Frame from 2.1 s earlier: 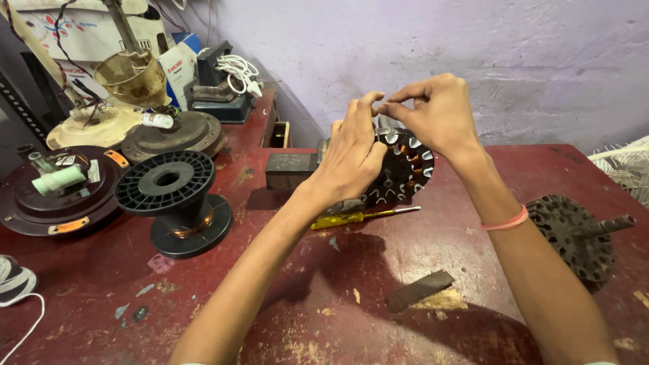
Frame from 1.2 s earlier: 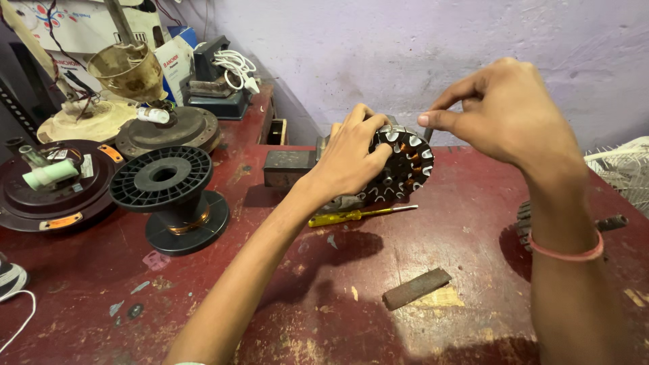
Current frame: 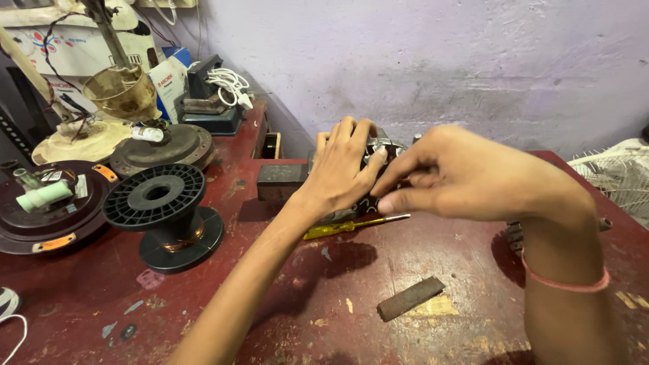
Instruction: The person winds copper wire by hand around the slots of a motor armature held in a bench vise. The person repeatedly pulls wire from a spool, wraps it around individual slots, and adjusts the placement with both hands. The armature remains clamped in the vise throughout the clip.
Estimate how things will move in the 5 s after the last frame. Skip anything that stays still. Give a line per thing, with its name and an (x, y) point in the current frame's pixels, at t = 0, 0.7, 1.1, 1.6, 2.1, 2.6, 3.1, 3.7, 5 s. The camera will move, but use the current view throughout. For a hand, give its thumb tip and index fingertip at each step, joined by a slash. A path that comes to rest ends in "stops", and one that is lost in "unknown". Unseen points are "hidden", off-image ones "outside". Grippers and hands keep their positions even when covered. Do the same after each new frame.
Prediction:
thin copper wire strand: (376, 201) (368, 115) (393, 118) (409, 134) (399, 179) (384, 203) (369, 117) (395, 132) (384, 121)
left hand: (384, 153)/(372, 135) (374, 153)/(363, 112) (375, 159)/(377, 143) (376, 158)/(372, 144) (375, 173)/(370, 142) (394, 162)/(374, 136) (372, 153)/(364, 109) (376, 153)/(381, 139) (371, 153)/(365, 117)
right hand: (383, 208)/(372, 192) (374, 112)/(383, 106) (394, 116)/(408, 106) (411, 132)/(420, 122) (398, 179)/(410, 168) (391, 212)/(385, 190) (376, 115)/(381, 106) (399, 135)/(406, 126) (393, 119)/(397, 114)

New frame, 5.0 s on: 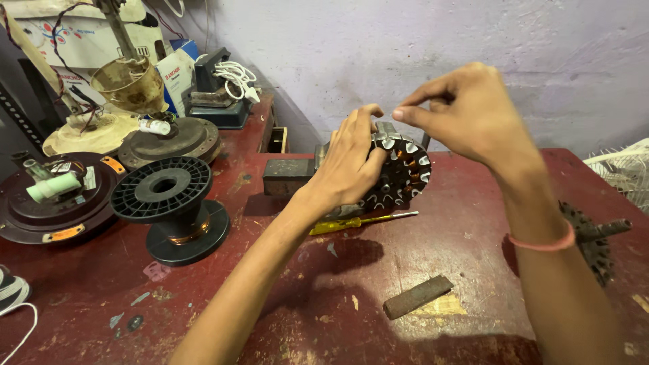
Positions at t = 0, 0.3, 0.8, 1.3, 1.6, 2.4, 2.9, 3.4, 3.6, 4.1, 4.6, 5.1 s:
thin copper wire strand: (394, 115) (373, 109) (397, 123) (408, 125) (398, 187) (414, 177) (387, 106) (399, 123) (404, 122) (403, 129) (404, 130) (402, 137)
left hand: (381, 147)/(376, 110) (378, 147)/(371, 107) (381, 156)/(382, 136) (382, 158)/(383, 139) (384, 166)/(381, 137) (380, 152)/(378, 123) (377, 150)/(374, 114) (370, 150)/(359, 74) (370, 153)/(353, 73) (369, 154)/(325, 69) (369, 157)/(327, 71) (371, 159)/(331, 86)
right hand: (405, 112)/(409, 107) (381, 108)/(385, 100) (402, 126)/(411, 118) (416, 129)/(420, 126) (415, 194)/(407, 175) (435, 181)/(421, 158) (395, 105)/(394, 95) (405, 123)/(414, 115) (409, 122)/(421, 112) (411, 127)/(417, 119) (411, 129)/(419, 121) (411, 137)/(415, 127)

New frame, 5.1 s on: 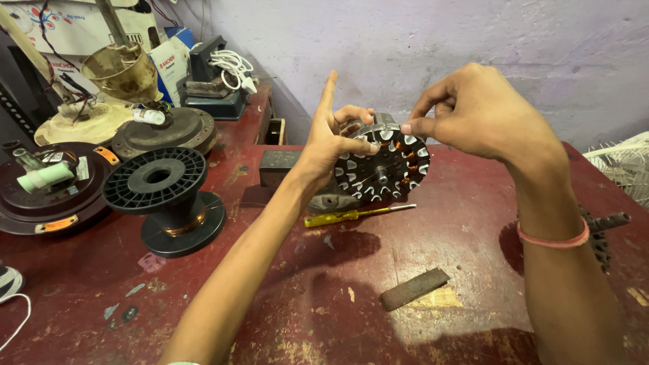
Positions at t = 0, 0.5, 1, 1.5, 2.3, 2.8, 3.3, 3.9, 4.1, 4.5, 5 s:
left hand: (370, 151)/(331, 76) (374, 150)/(329, 58) (372, 148)/(329, 57) (373, 144)/(319, 55) (365, 135)/(300, 47) (365, 135)/(309, 45) (355, 130)/(289, 46) (352, 129)/(291, 44) (356, 129)/(297, 46) (356, 129)/(301, 50) (351, 133)/(297, 49)
right hand: (412, 129)/(416, 119) (415, 116)/(421, 107) (412, 115)/(419, 108) (385, 113)/(384, 82) (374, 105)/(378, 88) (369, 106)/(386, 103) (379, 100)/(375, 87) (374, 106)/(382, 100) (375, 104)/(382, 100) (374, 104)/(381, 101) (382, 107)/(382, 75)

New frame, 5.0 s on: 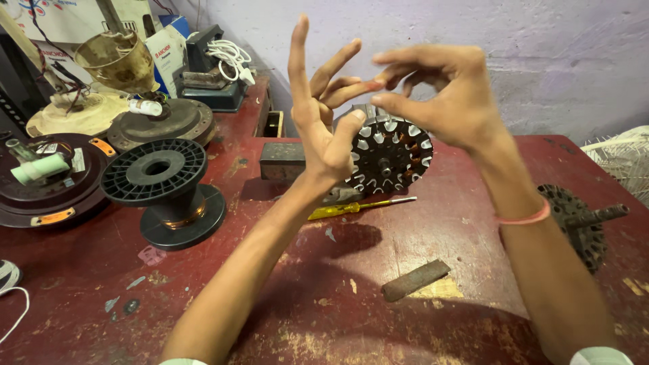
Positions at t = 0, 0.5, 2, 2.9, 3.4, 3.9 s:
thin copper wire strand: hidden hidden (415, 107) (398, 184) (410, 109) (376, 78)
left hand: (352, 121)/(297, 33) (370, 134)/(325, 48) (388, 146)/(388, 117) (401, 139)/(388, 81) (383, 131)/(363, 66) (374, 128)/(360, 64)
right hand: (384, 95)/(384, 62) (418, 136)/(404, 103) (427, 101)/(426, 91) (406, 192)/(400, 179) (418, 110)/(431, 110) (382, 73)/(392, 73)

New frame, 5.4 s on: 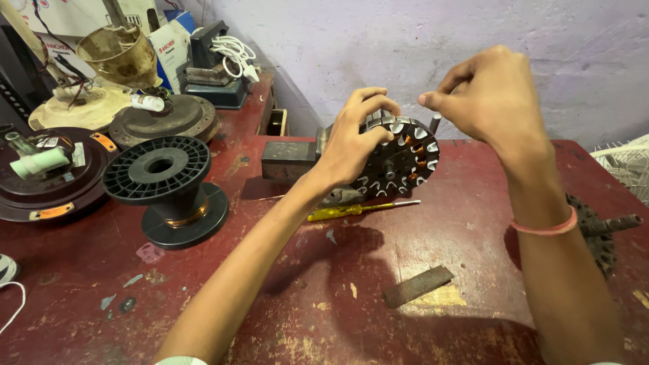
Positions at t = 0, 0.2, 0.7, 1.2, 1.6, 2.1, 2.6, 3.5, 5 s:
thin copper wire strand: (420, 99) (418, 99) (418, 124) (419, 199) (452, 170) (459, 157) (442, 164) (434, 171) (437, 172)
left hand: (389, 136)/(393, 117) (389, 135)/(391, 117) (389, 138)/(387, 115) (394, 155)/(393, 101) (415, 149)/(392, 96) (377, 126)/(356, 33) (357, 123)/(345, 62) (340, 116)/(332, 66) (350, 112)/(349, 55)
right hand: (424, 98)/(442, 92) (426, 98)/(444, 92) (431, 124)/(441, 118) (423, 200)/(410, 195) (463, 176)/(479, 176) (467, 161)/(491, 153) (452, 167)/(460, 150) (444, 174)/(453, 163) (443, 177)/(450, 164)

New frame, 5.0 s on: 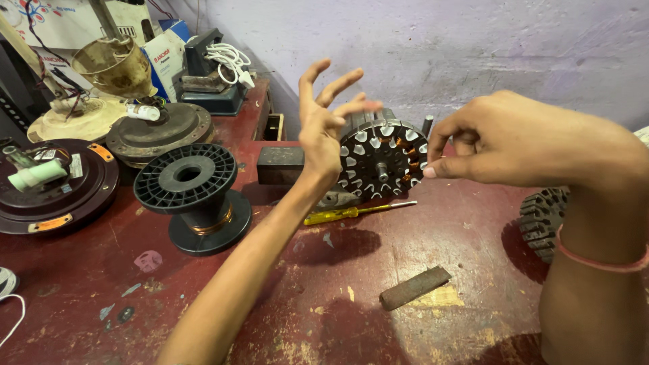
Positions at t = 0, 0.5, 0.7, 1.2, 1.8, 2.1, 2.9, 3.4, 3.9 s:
black plastic wire spool: (197, 198) (197, 198) (197, 198) (220, 209) (245, 212) (256, 217) (253, 219) (256, 214) (222, 178)
thin copper wire strand: (426, 171) (421, 147) (441, 129) (523, 70) (531, 72) (444, 136) (294, 247) (294, 253) (345, 250)
left hand: (337, 116)/(334, 59) (389, 142)/(382, 143) (390, 137)/(384, 138) (404, 137)/(404, 131) (398, 142)/(397, 135) (378, 123)/(381, 109) (292, 142)/(260, 150) (277, 139)/(261, 156) (190, 81)/(194, 115)
right hand: (432, 176)/(439, 163) (434, 155)/(430, 149) (453, 132)/(448, 134) (519, 65)/(513, 81) (533, 81)/(538, 70) (500, 127)/(498, 51) (320, 281)/(319, 265) (299, 256)/(316, 276) (352, 253)/(368, 273)

